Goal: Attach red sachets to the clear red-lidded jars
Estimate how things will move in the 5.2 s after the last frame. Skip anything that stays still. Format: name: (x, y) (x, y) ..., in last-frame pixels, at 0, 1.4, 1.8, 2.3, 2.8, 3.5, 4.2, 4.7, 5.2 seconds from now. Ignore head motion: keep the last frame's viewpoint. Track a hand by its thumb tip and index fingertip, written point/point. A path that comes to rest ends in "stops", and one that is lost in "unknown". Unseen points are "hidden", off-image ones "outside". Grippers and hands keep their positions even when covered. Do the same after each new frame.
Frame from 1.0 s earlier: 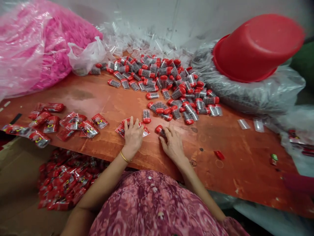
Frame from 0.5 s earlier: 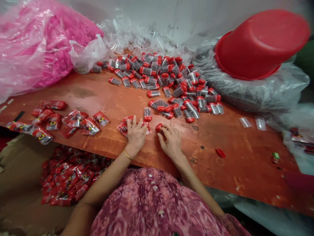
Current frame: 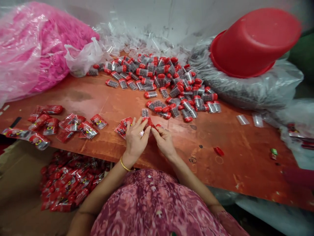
clear red-lidded jar: (158, 129) (165, 142) (161, 145) (157, 142) (156, 138) (152, 133) (146, 133) (127, 132) (126, 121)
clear red-lidded jar: (145, 113) (145, 113) (145, 113) (145, 113) (145, 113) (145, 113) (145, 113) (145, 113) (152, 123)
red printed sachet: (147, 125) (144, 131) (144, 131) (143, 131) (143, 127) (140, 126) (136, 128) (124, 130) (124, 120)
left hand: (148, 127)/(147, 120) (146, 126)/(144, 131) (147, 127)/(146, 131) (147, 127)/(146, 131) (150, 129)/(147, 132) (151, 129)/(148, 130) (148, 128)/(147, 129) (135, 133)/(134, 134) (121, 127)/(118, 118)
right hand: (151, 129)/(149, 133) (169, 142)/(164, 150) (166, 140)/(162, 152) (162, 149)/(155, 137) (158, 146)/(156, 133) (154, 139)/(153, 128) (147, 139)/(152, 138) (136, 136)/(141, 135) (154, 132)/(152, 125)

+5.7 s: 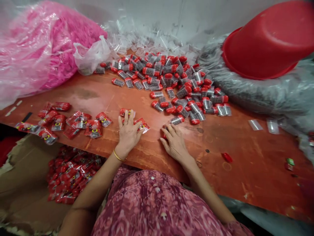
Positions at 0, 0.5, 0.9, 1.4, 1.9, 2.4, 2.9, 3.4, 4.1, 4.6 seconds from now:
clear red-lidded jar: (164, 133) (162, 134) (166, 134) (168, 132) (170, 130) (170, 130) (165, 134) (170, 145) (163, 137) (156, 136)
red printed sachet: (142, 125) (142, 125) (149, 125) (152, 120) (163, 124) (152, 128) (150, 126) (155, 128) (154, 127) (148, 129)
left hand: (143, 128)/(142, 123) (145, 128)/(146, 123) (148, 125)/(149, 120) (151, 124)/(144, 113) (152, 123)/(152, 126) (153, 127)/(147, 133) (150, 124)/(147, 129) (155, 126)/(151, 133) (162, 132)/(157, 130) (162, 132)/(159, 132)
right hand: (161, 138)/(160, 130) (161, 136)/(160, 131) (160, 131)/(158, 127) (159, 123)/(158, 132) (168, 121)/(168, 131) (165, 132)/(161, 136) (168, 133)/(163, 128) (176, 145)/(170, 145) (169, 138)/(163, 137) unknown

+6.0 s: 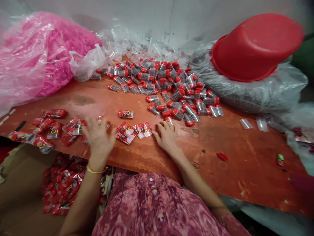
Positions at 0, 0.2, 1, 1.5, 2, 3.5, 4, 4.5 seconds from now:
clear red-lidded jar: (169, 121) (170, 122) hidden hidden hidden (172, 142) (166, 145) (165, 143)
red printed sachet: (144, 130) (144, 130) (150, 123) (154, 123) (153, 126) (150, 128) (152, 131) (153, 130)
left hand: (117, 129)/(109, 120) (147, 132)/(146, 127) (147, 129)/(145, 124) (147, 132)/(144, 125) (147, 132)/(146, 134) (153, 129)/(148, 134) (154, 131)/(150, 137) (156, 133)/(154, 135)
right hand: (153, 131)/(156, 125) (161, 128)/(166, 120) (153, 127)/(153, 135) (162, 124)/(161, 131) (162, 126)/(161, 135) (175, 141)/(169, 143) (170, 145)/(165, 148) (168, 141)/(166, 146)

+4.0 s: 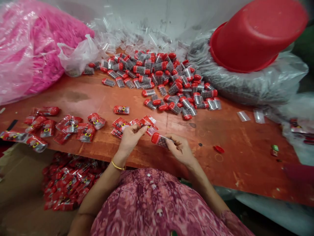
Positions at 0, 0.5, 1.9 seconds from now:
clear red-lidded jar: (160, 140) (160, 138) (153, 133)
left hand: (149, 127)/(146, 132) (151, 128)/(150, 130) (154, 126)/(154, 130)
right hand: (166, 140)/(161, 143) (164, 136)/(162, 141) (158, 134)/(153, 132)

